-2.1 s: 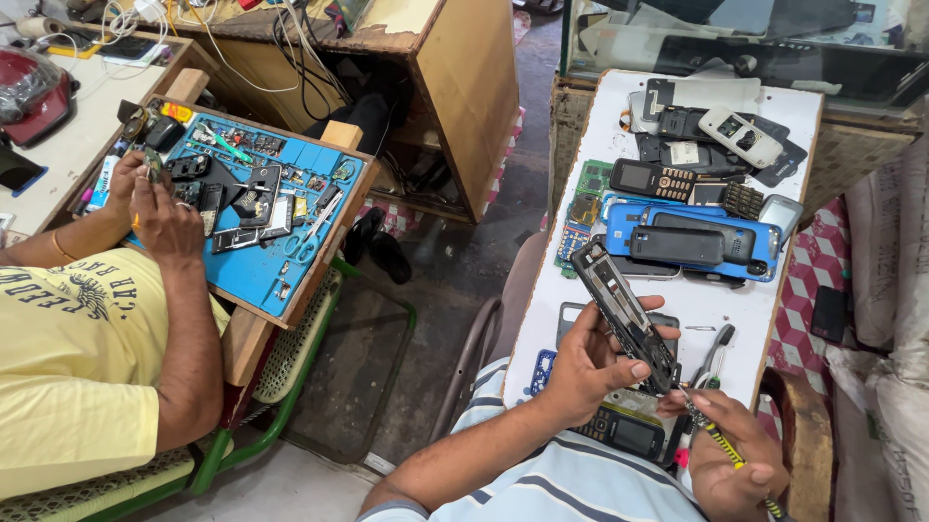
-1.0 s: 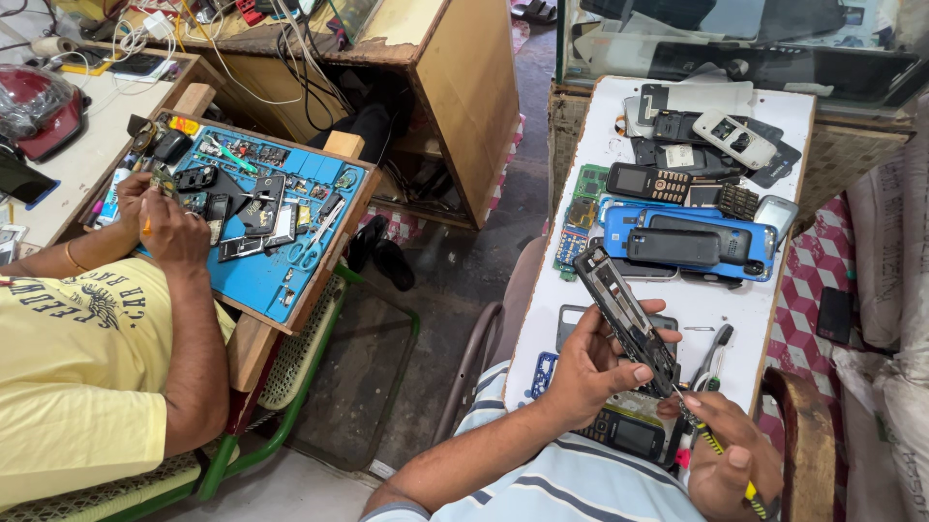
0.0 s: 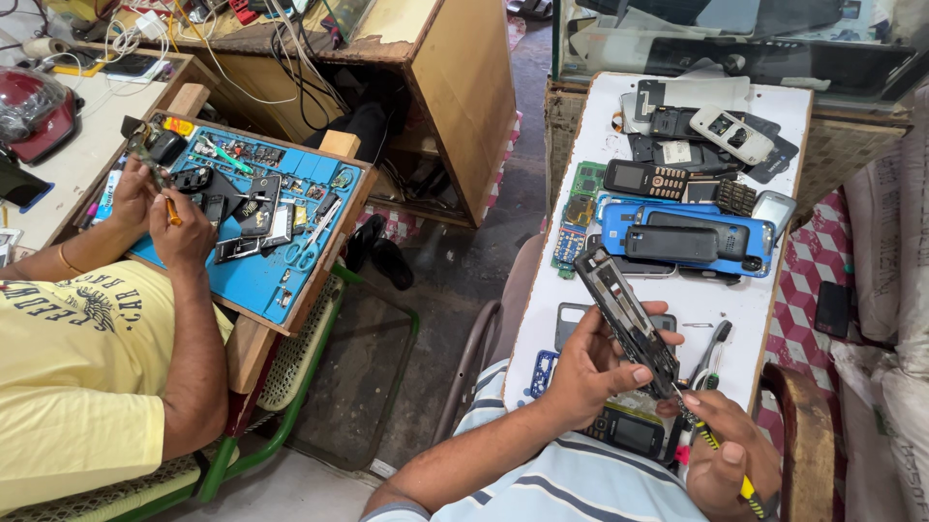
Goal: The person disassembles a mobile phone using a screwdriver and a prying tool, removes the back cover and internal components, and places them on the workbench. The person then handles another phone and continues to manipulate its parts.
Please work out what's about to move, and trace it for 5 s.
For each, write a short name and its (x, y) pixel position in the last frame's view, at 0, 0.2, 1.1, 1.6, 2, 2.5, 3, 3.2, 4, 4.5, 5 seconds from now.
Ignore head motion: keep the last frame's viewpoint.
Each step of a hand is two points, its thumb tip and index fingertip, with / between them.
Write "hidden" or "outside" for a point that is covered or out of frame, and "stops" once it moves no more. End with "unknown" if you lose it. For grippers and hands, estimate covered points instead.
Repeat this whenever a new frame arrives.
opened smartphone chassis: (626, 318) (621, 317) (615, 314) (618, 315) (607, 308) (619, 311) (610, 306) (608, 300) (637, 317) (654, 332) (655, 334)
black plastic phone frame: (630, 325) (625, 324) (620, 322) (623, 323) (612, 315) (624, 318) (616, 313) (614, 307) (641, 323) (656, 338) (657, 340)
yellow and black screwdriver: (721, 455) (722, 457) (706, 465) (713, 469) (717, 465) (704, 460) (713, 457) (760, 418) (777, 425) (716, 433) (714, 445)
left hand: (648, 374)/(642, 307) (644, 367)/(636, 301) (642, 360)/(620, 297) (643, 360)/(627, 298) (622, 342)/(623, 300) (640, 353)/(625, 299) (635, 346)/(616, 293) (634, 345)/(622, 293) (664, 378)/(642, 301) (675, 403)/(655, 307) (675, 407)/(661, 313)
right hand: (737, 436)/(698, 397) (734, 437)/(695, 397) (698, 429)/(682, 396) (702, 429)/(684, 397) (708, 438)/(686, 400) (690, 428)/(681, 398) (702, 428)/(687, 395) (774, 404)/(727, 381) (769, 406)/(745, 360) (663, 417)/(677, 375) (679, 416)/(680, 374)

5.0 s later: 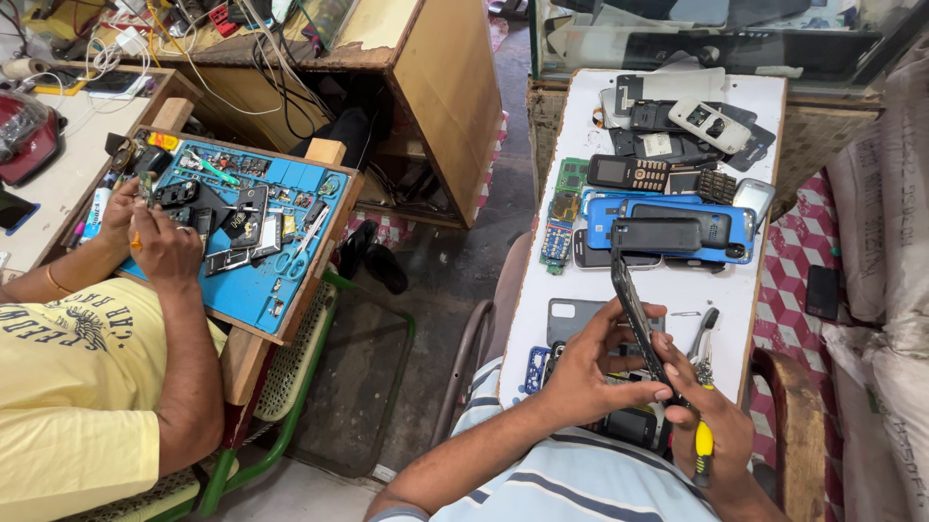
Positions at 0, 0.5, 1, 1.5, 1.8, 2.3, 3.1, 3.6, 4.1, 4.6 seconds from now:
opened smartphone chassis: (642, 325) (636, 331) (638, 327) (621, 313) (626, 312) (627, 317) (642, 347) (640, 359) (646, 368) (648, 341)
black plastic phone frame: (644, 331) (640, 337) (641, 333) (624, 321) (627, 320) (629, 325) (646, 353) (645, 364) (652, 375) (652, 349)
yellow and black screwdriver: (704, 432) (701, 435) (703, 436) (714, 436) (722, 434) (724, 434) (719, 443) (723, 458) (747, 465) (729, 444)
left hand: (664, 396)/(647, 304) (660, 395)/(647, 309) (657, 397)/(646, 314) (618, 358)/(642, 305) (608, 343)/(652, 312) (599, 333)/(653, 318) (654, 395)/(651, 329) (658, 400)/(666, 364) (668, 424)/(679, 381) (664, 404)/(683, 346)
right hand: (668, 406)/(668, 364) (669, 399)/(670, 367) (665, 405)/(668, 371) (659, 420)/(678, 380) (665, 413)/(689, 382) (667, 415)/(692, 384) (689, 420)/(683, 389) (699, 430)/(690, 395) (730, 418)/(709, 384) (685, 423)/(696, 390)

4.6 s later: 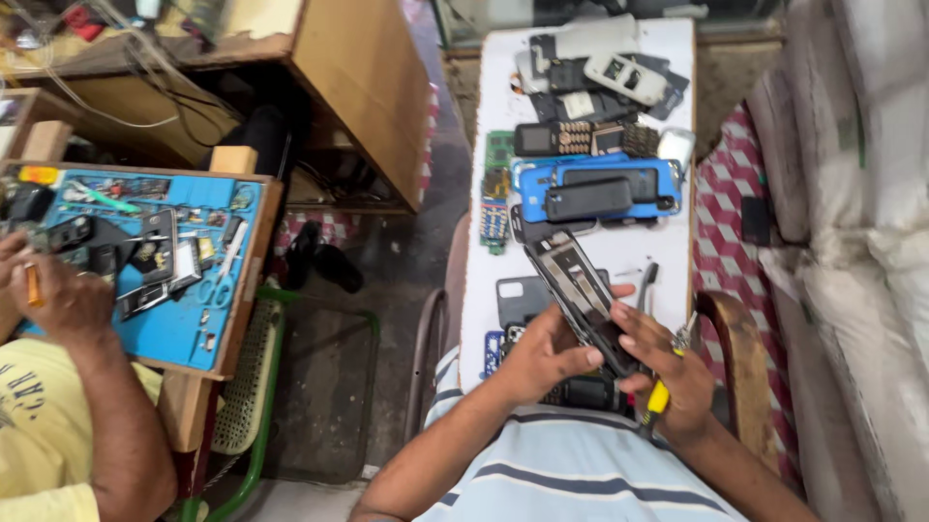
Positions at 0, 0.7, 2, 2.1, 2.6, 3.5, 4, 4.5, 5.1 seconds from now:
yellow and black screwdriver: (663, 384) (674, 368) (677, 353) (674, 356) (671, 368) (642, 383) (649, 377) (639, 375) (648, 375)
left hand: (599, 357)/(614, 296) (583, 346)/(604, 313) (561, 350)/(574, 308) (558, 349)/(574, 309) (563, 342)/(583, 305) (566, 353)/(596, 291) (578, 351)/(598, 311) (566, 332)/(592, 290) (577, 335)/(599, 303)
right hand: (621, 371)/(629, 338) (633, 351)/(638, 331) (626, 353)/(634, 323) (622, 355)/(631, 326) (619, 360)/(623, 337) (590, 360)/(602, 336) (603, 350)/(607, 330) (588, 355)/(595, 328) (605, 348)/(609, 332)

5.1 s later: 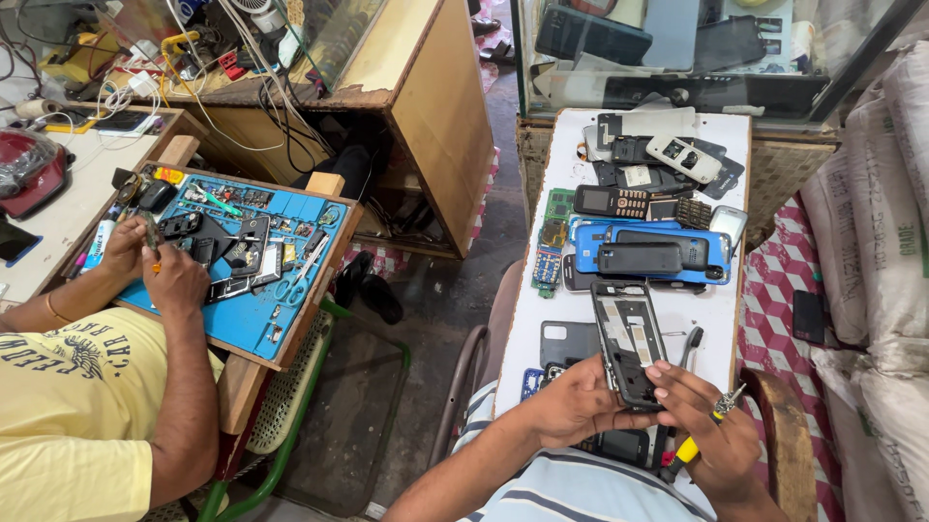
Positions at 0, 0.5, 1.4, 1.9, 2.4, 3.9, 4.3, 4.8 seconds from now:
black plastic phone frame: (631, 352) (634, 349) (637, 348) (635, 342) (636, 339) (661, 340) (667, 341) (660, 348)
yellow and black screwdriver: (697, 438) (696, 439) (702, 442) (698, 431) (694, 433) (714, 408) (721, 409) (709, 410)
left hand: (625, 390)/(648, 364) (629, 392)/(649, 360) (630, 403)/(653, 355) (635, 408)/(635, 332) (643, 405)/(622, 317) (642, 414)/(637, 317) (638, 416)/(634, 317) (648, 427)/(632, 320)
right hand: (655, 405)/(660, 389) (660, 403)/(663, 389) (660, 408)/(670, 393) (642, 423)/(658, 378) (649, 407)/(660, 376) (660, 399)/(678, 365) (662, 399)/(683, 366) (659, 406)/(671, 372)

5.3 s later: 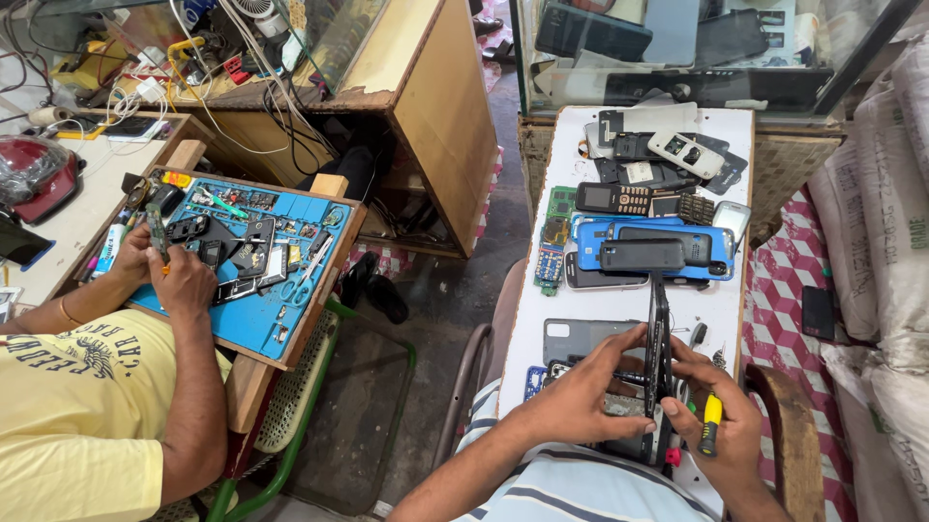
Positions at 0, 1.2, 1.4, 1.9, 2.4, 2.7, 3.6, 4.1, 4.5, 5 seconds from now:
opened smartphone chassis: (653, 348) (628, 353) (627, 351) (630, 359) (628, 361) (622, 362) (552, 314) (571, 321) (586, 331) (580, 320)
black plastic phone frame: (663, 348) (634, 356) (636, 354) (648, 357) (667, 349) (697, 341) (657, 320) (635, 311) (632, 338) (610, 309)
yellow and black screwdriver: (714, 407) (695, 423) (691, 423) (701, 436) (727, 433) (766, 438) (735, 387) (704, 349) (682, 367) (659, 397)
left hand: (653, 429)/(639, 321) (644, 410)/(626, 313) (644, 400)/(618, 307) (649, 399)/(619, 313) (649, 403)/(630, 326) (638, 402)/(633, 333) (519, 306)/(559, 291) (570, 333)/(578, 304) (588, 350)/(593, 311) (586, 341)/(587, 309)
right hand: (664, 400)/(675, 368) (645, 414)/(655, 378) (640, 413)/(655, 375) (661, 404)/(664, 383) (695, 396)/(690, 379) (736, 393)/(733, 369) (707, 352)/(700, 341) (672, 326)/(679, 310) (651, 344)/(655, 317) (604, 406)/(621, 350)

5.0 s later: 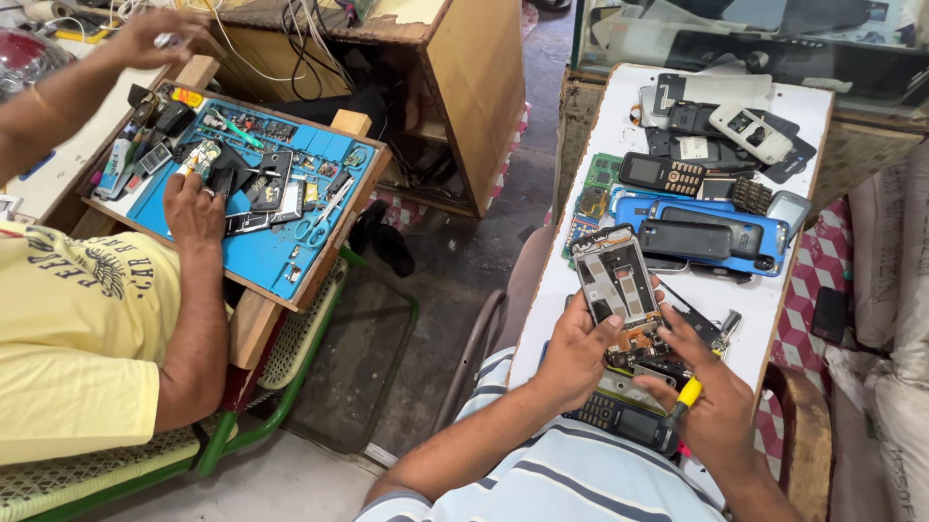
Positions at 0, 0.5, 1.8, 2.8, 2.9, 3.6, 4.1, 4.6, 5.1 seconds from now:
opened smartphone chassis: (620, 293) (646, 296) (664, 311) (678, 313) (678, 311) (670, 322) (666, 322) (671, 325) (672, 334)
yellow and black screwdriver: (697, 381) (714, 382) (712, 402) (718, 398) (717, 399) (753, 384) (757, 380) (759, 375) (762, 374)
left hand: (624, 315)/(628, 282) (640, 348)/(655, 308) (644, 350)/(668, 315) (622, 351)/(654, 344) (620, 348)/(656, 344) (628, 345)/(647, 346) (625, 348)/(635, 341) (625, 352)/(641, 344) (643, 356)/(657, 327)
right hand: (634, 383)/(662, 328) (652, 376)/(679, 325) (645, 396)/(673, 354) (644, 391)/(685, 357) (643, 392)/(684, 357) (705, 355)/(719, 330) (706, 351)/(717, 328) (709, 351)/(719, 329) (714, 353)/(718, 330)

